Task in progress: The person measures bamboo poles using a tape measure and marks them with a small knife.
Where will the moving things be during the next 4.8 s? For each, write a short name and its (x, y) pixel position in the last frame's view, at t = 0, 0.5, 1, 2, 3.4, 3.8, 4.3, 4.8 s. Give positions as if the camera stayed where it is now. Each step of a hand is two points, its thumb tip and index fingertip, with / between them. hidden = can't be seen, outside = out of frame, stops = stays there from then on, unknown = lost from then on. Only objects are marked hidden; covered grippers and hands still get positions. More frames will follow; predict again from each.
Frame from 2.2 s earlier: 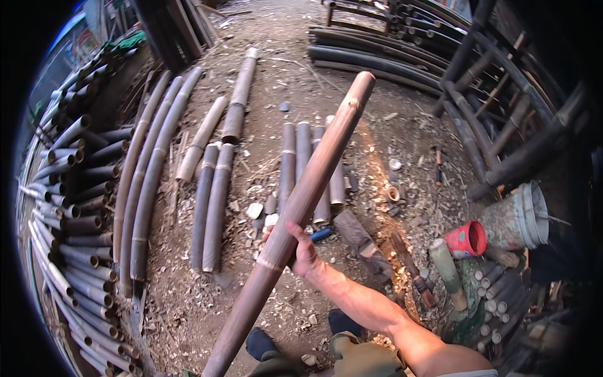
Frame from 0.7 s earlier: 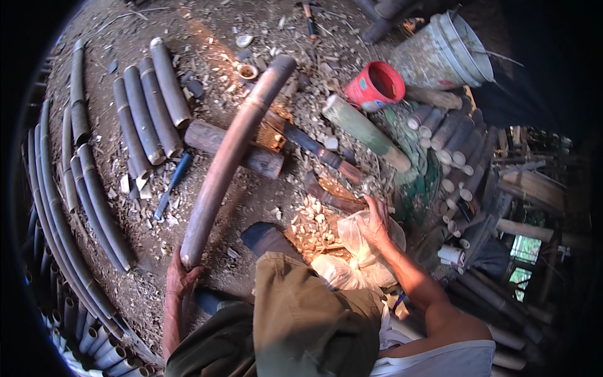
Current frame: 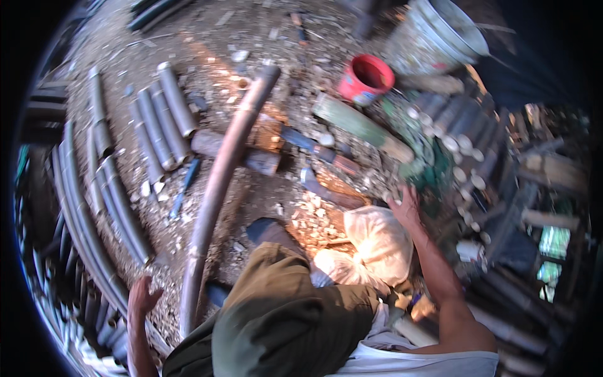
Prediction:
green tape measure: hidden hidden (283, 217) (250, 207) (207, 193) (203, 208) (199, 215) (198, 218)
small curved knife: (330, 192) (330, 192) (330, 192) (330, 192) (311, 185) (238, 219) (216, 253) (221, 256)
left hand: (161, 293)/(150, 278) (300, 213)/(293, 198) (292, 225)/(276, 194) (203, 312)/(202, 306) (182, 287)/(185, 281) (187, 281)/(190, 275) stops
right hand: (391, 202)/(399, 189) (375, 209)/(369, 194) (283, 203)/(273, 197) (331, 70)/(327, 75) (308, 187)/(304, 172) (250, 227)/(235, 212) (226, 259)/(213, 247) (232, 259)/(215, 249)

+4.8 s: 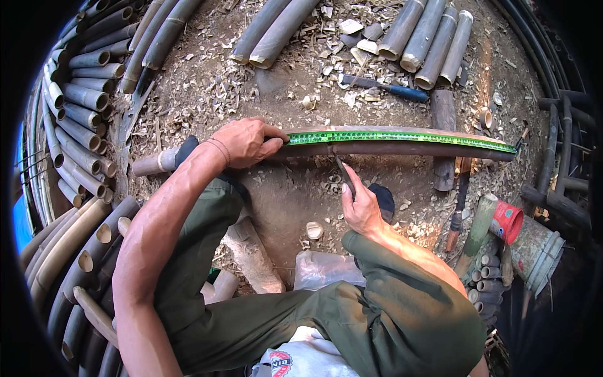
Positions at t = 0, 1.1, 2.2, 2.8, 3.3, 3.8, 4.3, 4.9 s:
green tape measure: (391, 137) (391, 134) (389, 135) (397, 135) (290, 130) (234, 137) (227, 139) (339, 129)
small curved knife: (345, 177) (350, 175) (347, 172) (421, 197) hidden hidden hidden hidden
left hand: (279, 143)/(282, 141) (278, 140)/(282, 138) (277, 139)/(282, 138) (273, 139)/(263, 117) (164, 151)/(158, 135) (132, 173)/(130, 164) (129, 167)/(129, 161) (189, 138)/(186, 124)
right hand: (345, 191)/(345, 163) (351, 186)/(349, 164) (348, 184)/(346, 164) (411, 211)/(420, 191) (434, 171)/(449, 131) (440, 161)/(435, 119) (434, 163)/(433, 122) (425, 164)/(427, 121)

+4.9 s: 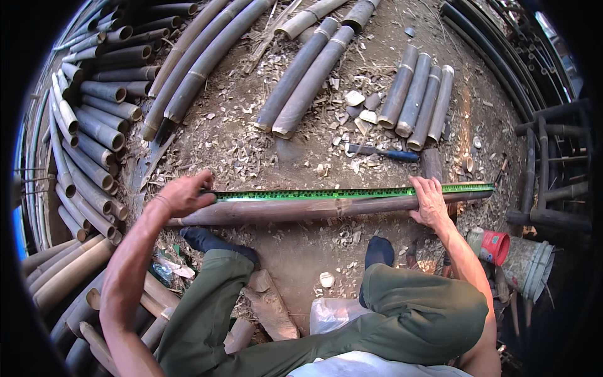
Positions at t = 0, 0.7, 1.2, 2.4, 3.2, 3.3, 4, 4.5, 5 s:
green tape measure: (344, 193) (378, 189) (401, 208) (367, 199) stops
left hand: (213, 199)/(208, 186) (225, 225)/(237, 211) (252, 237)/(263, 223) (292, 223)/(293, 211) (300, 220)/(300, 210) stops
right hand: (414, 212)/(414, 177) (402, 211)/(416, 176) (440, 253)/(442, 240) (397, 194)/(394, 201) (408, 194)/(407, 200) stops

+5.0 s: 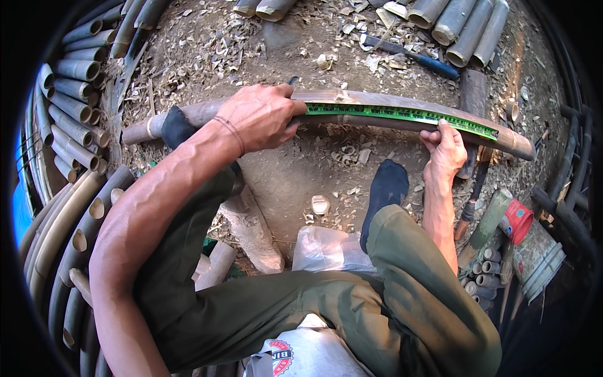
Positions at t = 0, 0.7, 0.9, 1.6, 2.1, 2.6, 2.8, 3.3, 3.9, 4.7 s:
green tape measure: (394, 113) (403, 104) (397, 103) (390, 101) (389, 103) (396, 109) stops
small curved knife: hidden (425, 206) (433, 216) (497, 164) (477, 205) (424, 179) (425, 171) (427, 160) (428, 155) (431, 155)
left hand: (289, 125)/(296, 112) (283, 123)/(291, 110) (277, 122)/(287, 109) (273, 124)/(283, 111) (273, 125)/(282, 110) (280, 128)/(288, 113) (286, 127)/(290, 114) unknown
right hand: (443, 120)/(439, 127) (414, 227)/(434, 211) (422, 220)/(439, 199) (485, 166)/(486, 155) (467, 206)/(474, 193) (411, 183)/(418, 161) (411, 173)/(420, 153) (414, 163)/(421, 145) (414, 160)/(422, 140) (415, 158)/(423, 138)

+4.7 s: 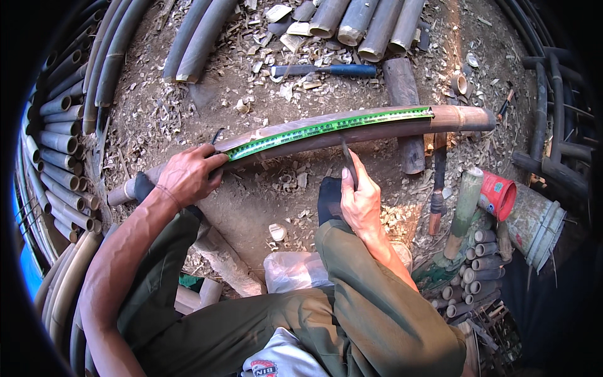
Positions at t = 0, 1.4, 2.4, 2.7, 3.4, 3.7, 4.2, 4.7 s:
long brown bamboo pole: (300, 144) (300, 144) (385, 114) (345, 135) stops
green tape measure: (322, 127) (319, 96) (338, 91) (345, 112) (338, 121) (339, 123) (341, 124) (331, 121)
small curved knife: (350, 166) (390, 204) (408, 225) (408, 225) (408, 225) (408, 225) (408, 225) (388, 215)
left hand: (218, 175)/(223, 159) (196, 175)/(213, 149) (209, 165)/(227, 139) (211, 173)/(228, 149) (205, 178)/(221, 154) (210, 174)/(228, 152) stops
right hand: (346, 171)/(350, 149) (378, 220)/(398, 197) (413, 126)/(428, 105) (378, 107)/(365, 116) (373, 115)/(368, 128) (378, 116)/(376, 130) (383, 118)/(378, 132) (385, 225)/(400, 213)

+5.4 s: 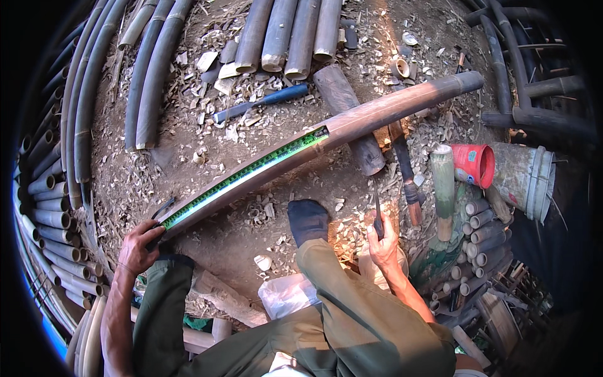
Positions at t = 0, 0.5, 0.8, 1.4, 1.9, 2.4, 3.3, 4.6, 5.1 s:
green tape measure: (240, 174) (267, 155) (280, 148) (283, 148) (282, 148) (283, 150) (232, 175) (236, 181) (235, 181)
small curved knife: (378, 219) (376, 214) (375, 214) (375, 217) (376, 219) (377, 218) (358, 213) (269, 206) (273, 205)
left hand: (153, 249)/(160, 229) (172, 234)/(181, 211) (183, 227)/(192, 204) (182, 227)/(193, 204) (183, 227)/(193, 204) (185, 227)/(196, 204) (147, 246)/(155, 228) (153, 250)/(160, 228) (154, 248)/(161, 227)
right hand: (367, 228)/(376, 213) (364, 222)/(369, 210) (363, 226)/(367, 215) (364, 227)/(367, 215) (366, 228)/(368, 217) (367, 228)/(369, 217) (343, 217)/(349, 204) (284, 213)/(276, 192) (288, 215)/(281, 198)

